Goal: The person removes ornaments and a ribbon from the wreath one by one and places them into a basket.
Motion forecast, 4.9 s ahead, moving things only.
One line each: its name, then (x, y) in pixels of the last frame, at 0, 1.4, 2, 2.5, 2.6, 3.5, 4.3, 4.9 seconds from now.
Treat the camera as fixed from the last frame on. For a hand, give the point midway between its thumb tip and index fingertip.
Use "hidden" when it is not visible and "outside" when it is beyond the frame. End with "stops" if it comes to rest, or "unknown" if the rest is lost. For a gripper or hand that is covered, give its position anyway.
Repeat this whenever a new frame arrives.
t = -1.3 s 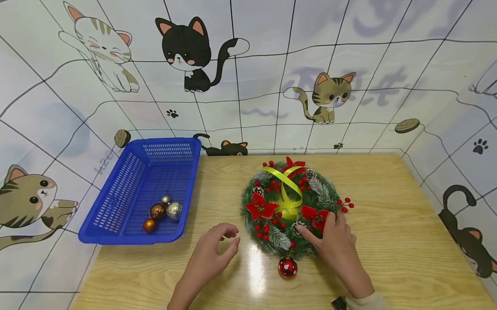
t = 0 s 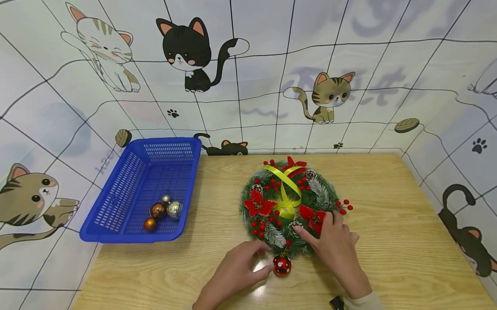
red polka-dot ball ornament: (282, 265) (282, 264) (275, 265) (268, 258) (265, 255) (226, 227) (188, 210) (171, 206)
left hand: (274, 261) (286, 266) (281, 267) (272, 259) (269, 257) (230, 230) (191, 213) (172, 208)
right hand: (314, 223) (316, 222) (324, 214) (322, 215) stops

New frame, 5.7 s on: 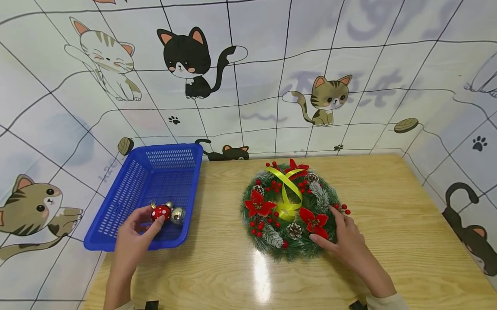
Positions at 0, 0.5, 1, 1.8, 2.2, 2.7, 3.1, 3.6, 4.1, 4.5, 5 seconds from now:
red polka-dot ball ornament: (162, 214) (159, 214) (162, 220) (165, 225) (176, 231) stops
left hand: (162, 213) (161, 214) (167, 220) (169, 225) (170, 223) (172, 207) (185, 205) (208, 204) (235, 208) (248, 209) (259, 212)

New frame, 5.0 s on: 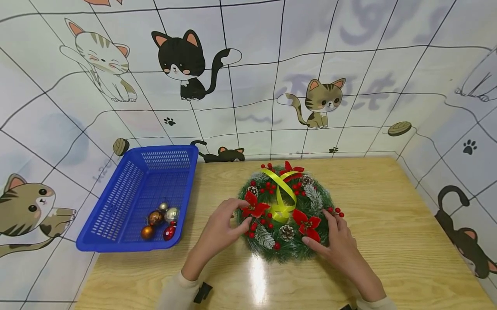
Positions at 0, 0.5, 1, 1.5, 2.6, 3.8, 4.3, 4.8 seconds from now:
yellow ribbon bow: (280, 197) (280, 197) (280, 197) (281, 197) (281, 194) (238, 180) (210, 174) (169, 176)
left hand: (253, 213) (266, 213) (277, 214) (284, 215) (278, 213) (216, 182) (180, 176) (143, 175)

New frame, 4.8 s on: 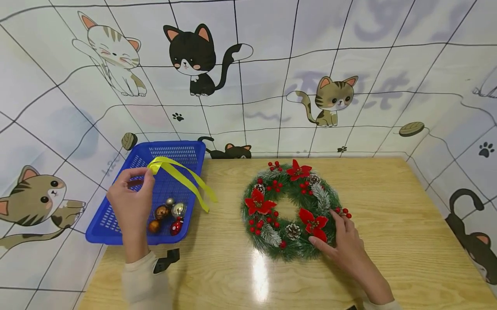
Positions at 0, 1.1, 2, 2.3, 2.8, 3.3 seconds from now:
yellow ribbon bow: (177, 171) (144, 181) (129, 198) (144, 197) (153, 198) (148, 197)
left hand: (152, 170) (108, 180) (97, 191) (123, 192) (147, 203) (183, 200)

